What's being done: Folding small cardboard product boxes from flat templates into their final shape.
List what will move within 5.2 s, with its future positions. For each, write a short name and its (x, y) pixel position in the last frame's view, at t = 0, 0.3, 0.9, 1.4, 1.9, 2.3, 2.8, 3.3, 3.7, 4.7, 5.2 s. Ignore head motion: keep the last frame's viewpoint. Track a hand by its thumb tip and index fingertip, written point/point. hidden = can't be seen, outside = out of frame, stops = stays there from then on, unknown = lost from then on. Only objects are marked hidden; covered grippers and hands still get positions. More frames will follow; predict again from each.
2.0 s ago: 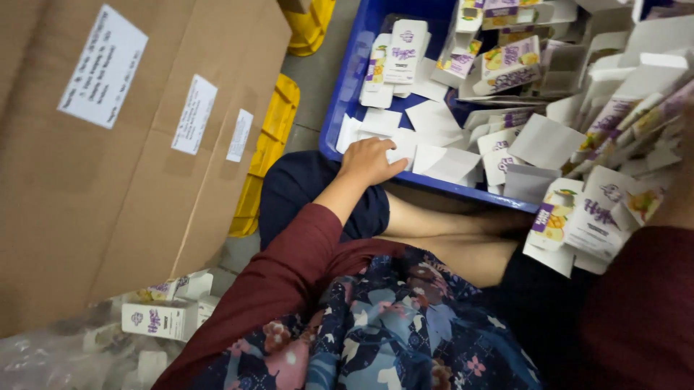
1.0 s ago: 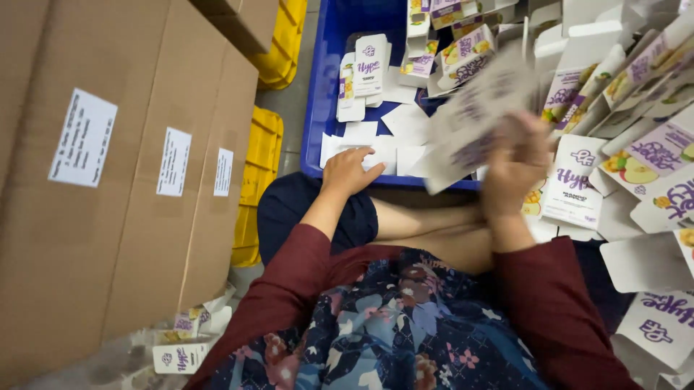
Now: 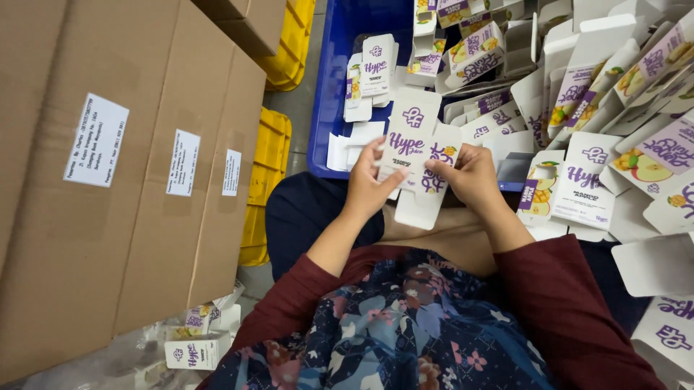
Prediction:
Hype Juice mango apple carton: (419, 158) (396, 176) (402, 173) (417, 151) (432, 155) (408, 170) (422, 159) (425, 154) (391, 172) (369, 158) (376, 160)
left hand: (408, 175)/(389, 143) (423, 198)/(385, 139) (401, 199)/(405, 171) (426, 201)/(384, 132) (375, 172)/(394, 138) (399, 186)/(410, 171) (410, 229)/(422, 162) (413, 194)/(429, 174) (386, 165)/(354, 140) (367, 147)/(350, 145) (389, 156)/(356, 152)
right hand: (429, 164)/(436, 160) (432, 185)/(408, 165) (421, 176)/(414, 155) (415, 182)/(423, 155) (455, 160)/(435, 130) (436, 185)/(422, 132) (442, 194)/(432, 133) (437, 194)/(433, 140) (414, 202)/(407, 150) (393, 222)/(410, 163) (392, 210)/(429, 153)

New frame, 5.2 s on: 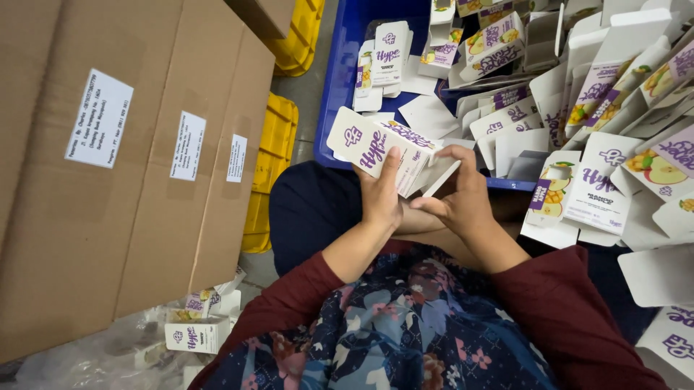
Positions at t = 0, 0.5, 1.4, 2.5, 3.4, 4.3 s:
Hype Juice mango apple carton: (388, 152) (385, 152) (398, 158) (399, 157) (390, 155) (411, 150)
left hand: (403, 148)/(368, 143) (396, 147)/(361, 142) (405, 170)/(368, 150) (413, 147)/(390, 148) (401, 148)/(376, 149) (420, 175)/(380, 123)
right hand: (404, 203)/(445, 146) (423, 186)/(457, 127) (450, 184)/(474, 135) (432, 194)/(461, 132) (417, 196)/(433, 131) (427, 192)/(436, 125)

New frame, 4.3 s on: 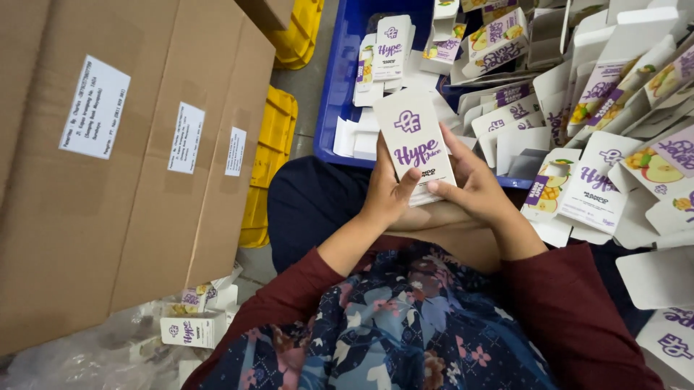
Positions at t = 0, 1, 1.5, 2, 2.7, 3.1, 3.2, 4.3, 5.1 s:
Hype Juice mango apple carton: (415, 146) (368, 139) (403, 166) (394, 174) (389, 170) (385, 167) (386, 170) (412, 162) (397, 157)
plain white cardboard insert: (522, 146) (525, 142) (457, 156) (451, 147) (430, 152) (427, 153) (430, 152) (457, 165) (447, 166)
left hand: (425, 171)/(385, 119) (383, 142)/(374, 124) (406, 193)/(411, 152) (381, 198)/(401, 161) (376, 195)/(393, 159) (369, 189)/(392, 154) (372, 189)/(397, 153) (407, 169)/(408, 141) (381, 156)/(388, 136)
right hand: (431, 189)/(442, 122) (477, 161)/(496, 151) (465, 149)/(465, 149) (433, 160)/(473, 125) (423, 174)/(427, 144) (426, 180)/(426, 143) (433, 174)/(430, 144) (456, 178)/(456, 151) (459, 186)/(457, 148)

